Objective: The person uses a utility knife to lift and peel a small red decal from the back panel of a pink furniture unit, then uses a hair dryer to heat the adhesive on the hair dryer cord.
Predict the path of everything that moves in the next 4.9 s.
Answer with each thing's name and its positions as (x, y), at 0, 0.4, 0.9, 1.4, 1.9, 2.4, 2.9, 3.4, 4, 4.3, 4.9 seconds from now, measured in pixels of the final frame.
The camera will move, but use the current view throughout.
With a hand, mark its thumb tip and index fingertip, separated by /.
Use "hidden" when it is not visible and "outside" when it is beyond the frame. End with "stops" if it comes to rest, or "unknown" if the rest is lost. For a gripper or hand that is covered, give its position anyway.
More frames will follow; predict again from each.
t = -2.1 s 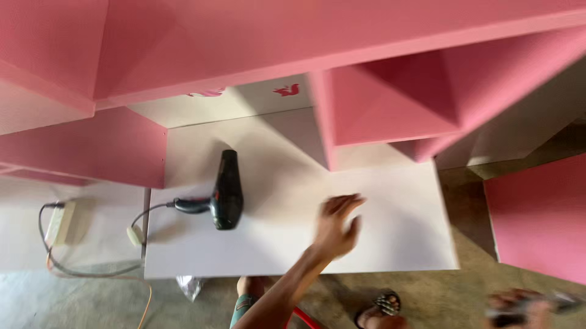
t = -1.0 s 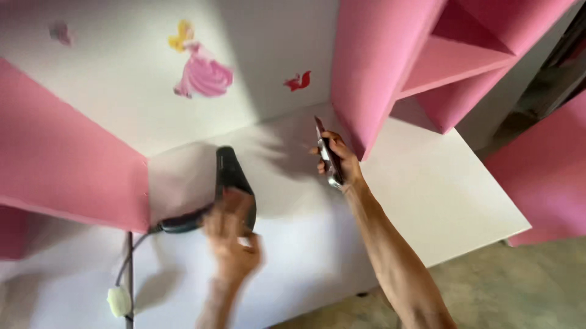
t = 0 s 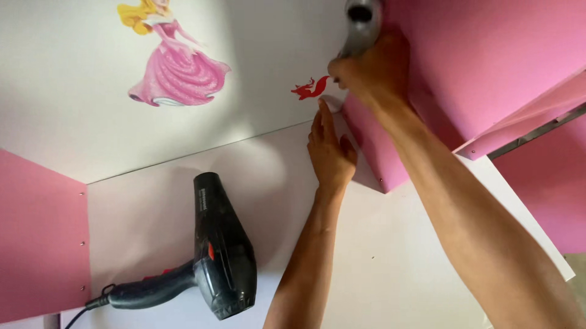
left hand: (342, 143)/(320, 103) (337, 143)/(313, 105) (328, 140)/(306, 104) stops
right hand: (334, 74)/(346, 58) (336, 67)/(347, 54) (335, 59)/(360, 46) (334, 58)/(359, 46) (331, 55)/(358, 47) (332, 57)/(360, 48) (332, 55)/(350, 51) (334, 54)/(349, 54) (333, 55)/(348, 52) (330, 54)/(349, 50) (334, 54)/(346, 53)

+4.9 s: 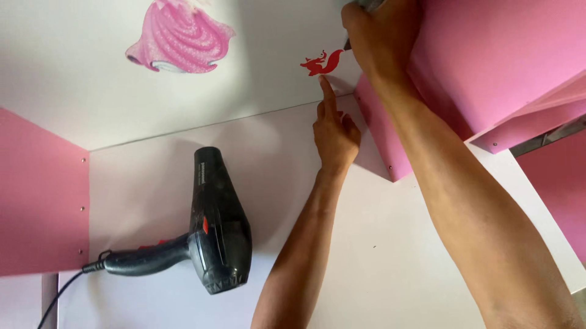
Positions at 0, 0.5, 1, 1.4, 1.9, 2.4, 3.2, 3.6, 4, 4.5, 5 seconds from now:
silver utility knife: (369, 5) (357, 95) (349, 160) (343, 157) (371, 150) (356, 133) (454, 54) (413, 26) (411, 19) (406, 18) (419, 38)
left hand: (340, 123)/(320, 80) (339, 123)/(321, 80) (289, 106)/(286, 88) (289, 107)/(285, 92) (347, 117)/(366, 126) (356, 126)/(364, 120) (316, 106)/(318, 86) (314, 110)/(318, 95) (313, 111)/(321, 99) (316, 112)/(324, 99) (317, 108)/(320, 95)
right hand: (354, 23)/(367, 21) (358, 14)/(376, 29) (343, 176)/(355, 159) (339, 169)/(351, 160) (354, 158)/(374, 123) (392, 126)/(395, 90) (391, 63)/(402, 57) (395, 48)/(385, 48) (390, 48)/(378, 32) (376, 50)/(365, 25) (378, 61)/(387, 38)

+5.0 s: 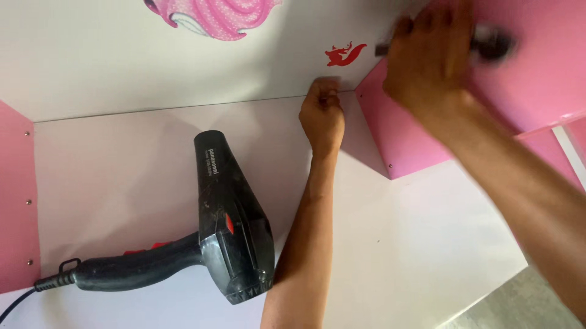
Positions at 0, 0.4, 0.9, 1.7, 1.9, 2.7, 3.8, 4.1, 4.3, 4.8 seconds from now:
silver utility knife: (447, 45) (373, 120) (371, 127) (411, 73) (427, 63) (417, 8) stops
left hand: (330, 98)/(336, 85) (328, 97)/(326, 80) (357, 84)/(366, 96) (347, 95)/(346, 99) (357, 95)/(355, 99) (360, 121)/(357, 63) (369, 108)/(356, 56) (368, 106)/(356, 56) (368, 108)/(358, 55) (369, 106)/(362, 54)
right hand: (404, 59)/(415, 39) (369, 101)/(384, 103) (381, 89)/(361, 111) (509, 89)/(421, 93) (373, 73)/(395, 79) outside/(407, 12) outside/(415, 8) (408, 0)/(420, 15) outside/(416, 19) outside/(413, 14)

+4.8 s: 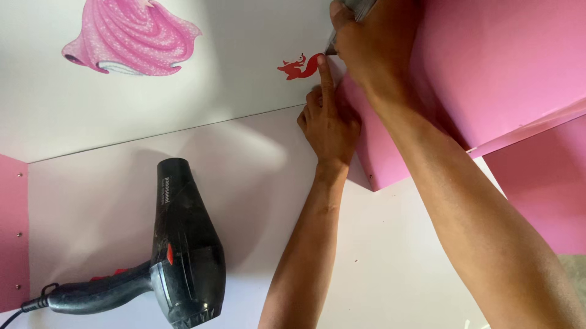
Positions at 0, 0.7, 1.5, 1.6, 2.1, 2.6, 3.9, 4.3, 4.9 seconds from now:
silver utility knife: (357, 9) (353, 11) (352, 7) (352, 7) (355, 6) (352, 7) (347, 18) (348, 17) (358, 11)
left hand: (340, 115)/(319, 63) (343, 107)/(321, 62) (343, 112)/(321, 61) (345, 112)/(321, 61) (338, 108)/(316, 62) (342, 108)/(317, 63) (348, 108)/(323, 61) (348, 107)/(324, 61) (313, 105)/(292, 74)
right hand: (334, 5)/(351, 19) (336, 1)/(351, 19) (330, 7)/(351, 11) (330, 9)/(352, 7) (329, 5)/outside (326, 6)/(353, 1) (317, 28)/(342, 42) (320, 30)/(342, 44) (331, 9)/outside

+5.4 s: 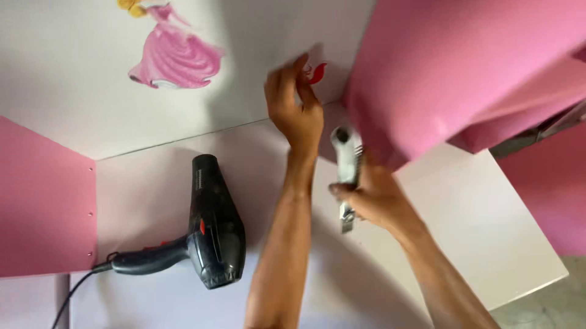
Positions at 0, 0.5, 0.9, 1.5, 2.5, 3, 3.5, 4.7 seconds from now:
silver utility knife: (347, 175) (337, 177) (375, 123) (359, 22) (351, 25) (350, 26) stops
left hand: (297, 72)/(305, 58) (320, 70)/(343, 59) (302, 108)/(297, 77) (337, 112)/(318, 72) (341, 113)/(322, 71) (346, 114)/(325, 70) stops
right hand: (333, 190)/(348, 175) (325, 183)/(337, 167) (351, 135)/(392, 109) (344, 30)/(364, 24) (339, 27)/(357, 5) (339, 27)/(356, 16) (338, 32)/(349, 20) (335, 41)/(345, 43)

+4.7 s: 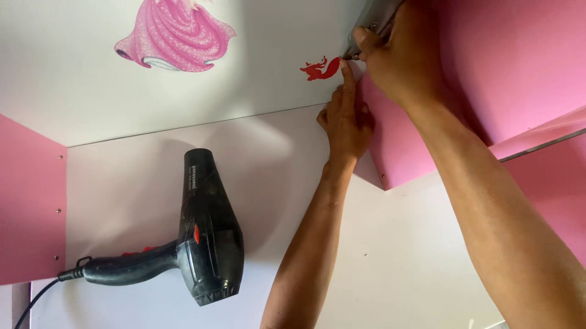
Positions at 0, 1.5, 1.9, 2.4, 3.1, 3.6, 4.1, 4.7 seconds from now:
silver utility knife: (375, 20) (372, 25) (371, 25) (371, 26) (372, 28) stops
right hand: (359, 32)/(371, 36) (356, 44)/(372, 44) (354, 47)/(369, 46) (354, 49)/(370, 59) (354, 51)/(368, 52) (355, 52)/(369, 58) stops

